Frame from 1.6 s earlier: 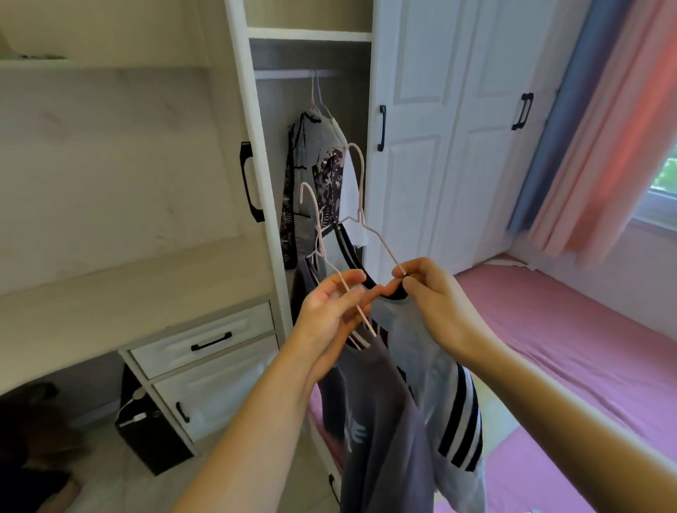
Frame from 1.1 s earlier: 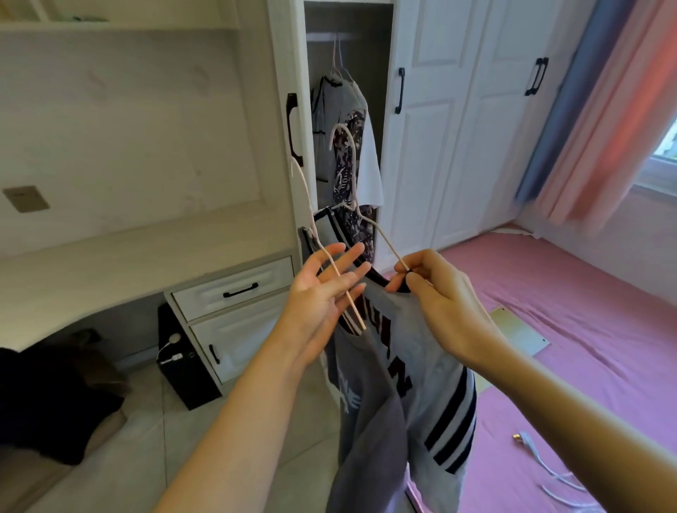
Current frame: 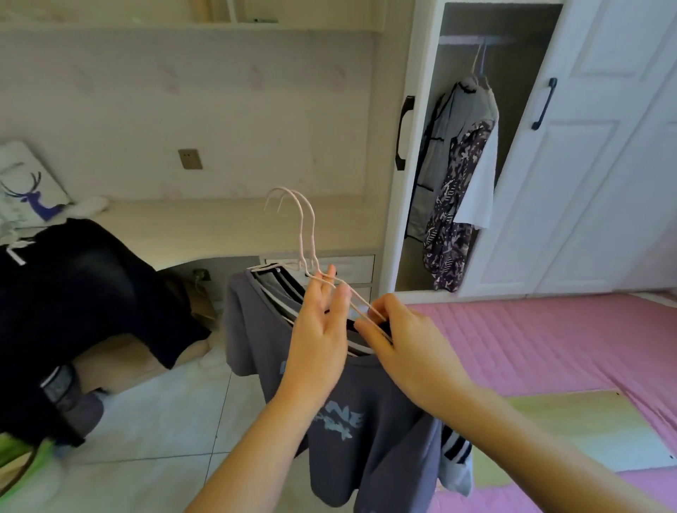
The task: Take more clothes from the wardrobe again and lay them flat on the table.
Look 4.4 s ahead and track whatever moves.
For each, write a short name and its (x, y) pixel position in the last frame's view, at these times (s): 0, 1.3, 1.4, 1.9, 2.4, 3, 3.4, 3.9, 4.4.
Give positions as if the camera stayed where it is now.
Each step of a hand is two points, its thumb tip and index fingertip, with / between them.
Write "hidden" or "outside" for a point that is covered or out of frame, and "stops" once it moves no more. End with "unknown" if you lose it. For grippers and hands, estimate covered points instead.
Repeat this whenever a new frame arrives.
purple printed T-shirt on pink hanger: (344, 407) (187, 372) (172, 369) (91, 354) (90, 320) (88, 280) (66, 272) (63, 275) (66, 280)
grey shirt with black stripes on pink hanger: (455, 455) (251, 309) (229, 302) hidden hidden hidden hidden hidden hidden
left hand: (347, 286)/(338, 259) (41, 284)/(48, 290) (20, 281)/(23, 296) outside outside outside outside outside outside
right hand: (356, 318)/(370, 321) (161, 241)/(165, 249) (144, 237)/(151, 241) (116, 233)/(113, 231) (105, 205)/(118, 215) (102, 177)/(111, 185) (74, 169)/(88, 180) (41, 169)/(57, 180) (41, 175)/(58, 184)

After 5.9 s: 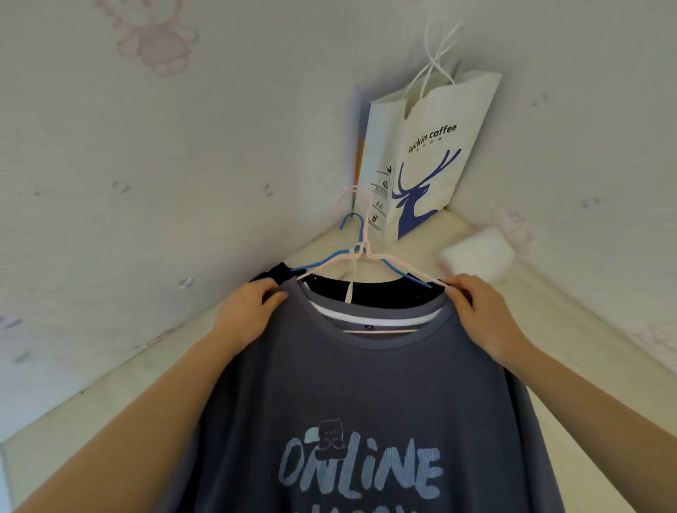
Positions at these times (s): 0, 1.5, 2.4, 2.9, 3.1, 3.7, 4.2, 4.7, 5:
purple printed T-shirt on pink hanger: (360, 444) (346, 440) (346, 440) (346, 440) (346, 440) (346, 440) (346, 440) hidden hidden
left hand: (282, 293)/(275, 303) (303, 303)/(294, 276) outside outside outside unknown
right hand: (450, 286)/(438, 286) (409, 317)/(414, 295) outside outside outside unknown

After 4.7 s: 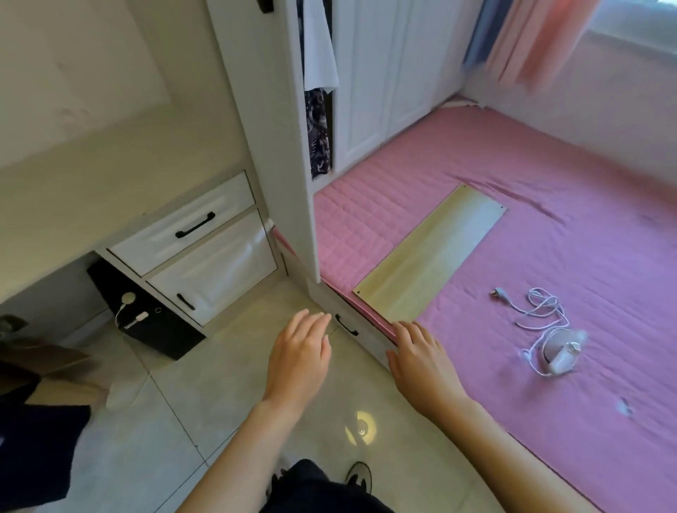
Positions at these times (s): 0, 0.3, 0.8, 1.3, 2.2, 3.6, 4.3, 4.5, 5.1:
grey camouflage jacket on pink hanger: (316, 132) (316, 132) (316, 132) (316, 132) (316, 132) outside outside outside outside
white shirt on blue hanger: (318, 48) (318, 48) (318, 48) (318, 48) (318, 48) (301, 23) (306, 3) (314, 13) (384, 40)
left hand: (323, 338)/(326, 318) (360, 306)/(361, 282) (372, 200)/(369, 175) (360, 142)/(356, 122) outside outside outside outside outside
right hand: (391, 357)/(397, 333) (409, 317)/(415, 296) (391, 203)/(397, 188) (399, 141)/(400, 128) outside outside outside outside outside

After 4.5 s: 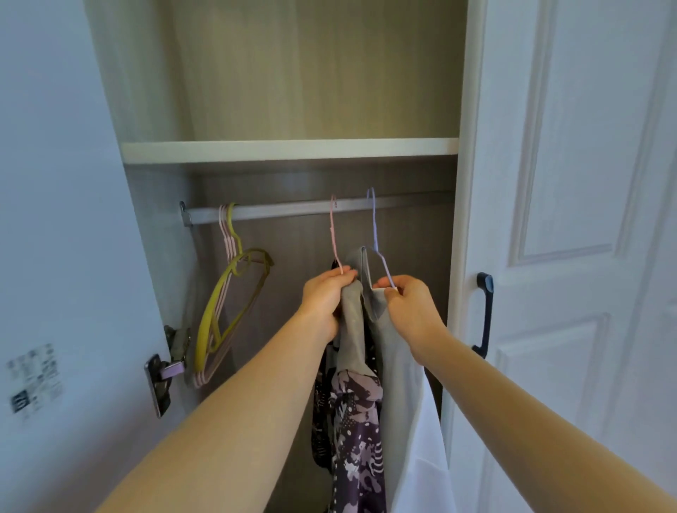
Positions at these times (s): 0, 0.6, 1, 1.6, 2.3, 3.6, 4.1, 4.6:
grey camouflage jacket on pink hanger: (354, 402) outside outside hidden hidden hidden hidden hidden
white shirt on blue hanger: (413, 423) outside hidden hidden hidden hidden hidden hidden
left hand: (359, 276)/(357, 271) (433, 377)/(420, 361) unknown
right hand: (389, 287)/(375, 283) (475, 446)/(445, 439) unknown

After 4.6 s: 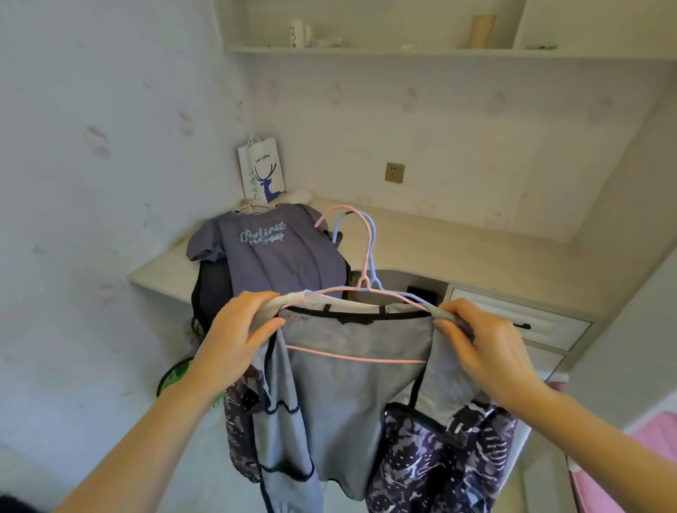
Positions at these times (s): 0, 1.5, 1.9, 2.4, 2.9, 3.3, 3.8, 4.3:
grey camouflage jacket on pink hanger: (365, 413) (297, 240) (270, 210) (267, 223) (266, 268) (269, 276) (267, 276) (270, 285)
white shirt on blue hanger: (333, 305) (368, 195) (333, 174) (320, 189) (312, 198) (314, 205) (314, 209) (317, 213)
left hand: (284, 315)/(282, 299) (224, 172)/(222, 180) (206, 130)/(198, 137) (212, 153)/(205, 158) (213, 207)/(210, 209) (208, 215)/(205, 215) (216, 216)/(211, 215) (227, 218)/(225, 225)
right hand: (439, 321)/(434, 321) (325, 133)/(337, 144) (298, 113)/(308, 122) (283, 136)/(292, 142) (277, 183)/(282, 186) (278, 192)/(280, 195) (273, 197)/(276, 200) (275, 203)/(278, 206)

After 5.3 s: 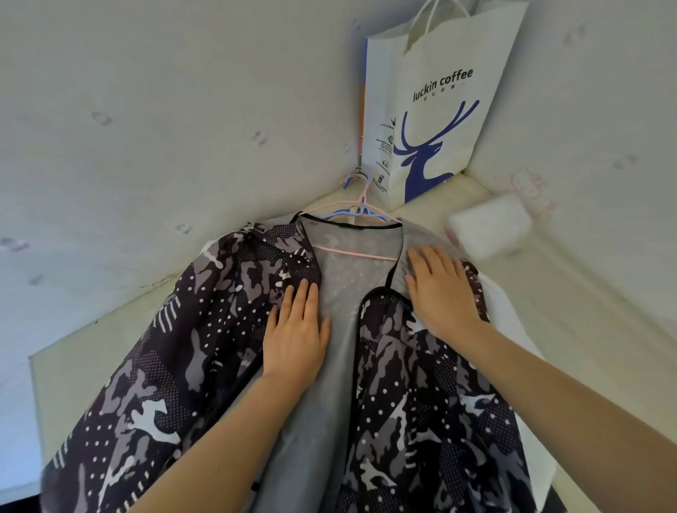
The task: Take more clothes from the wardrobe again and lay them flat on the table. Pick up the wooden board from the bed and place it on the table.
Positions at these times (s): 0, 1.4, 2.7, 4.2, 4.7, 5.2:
left hand: (326, 315)/(310, 283) outside unknown
right hand: (411, 273)/(416, 252) outside unknown

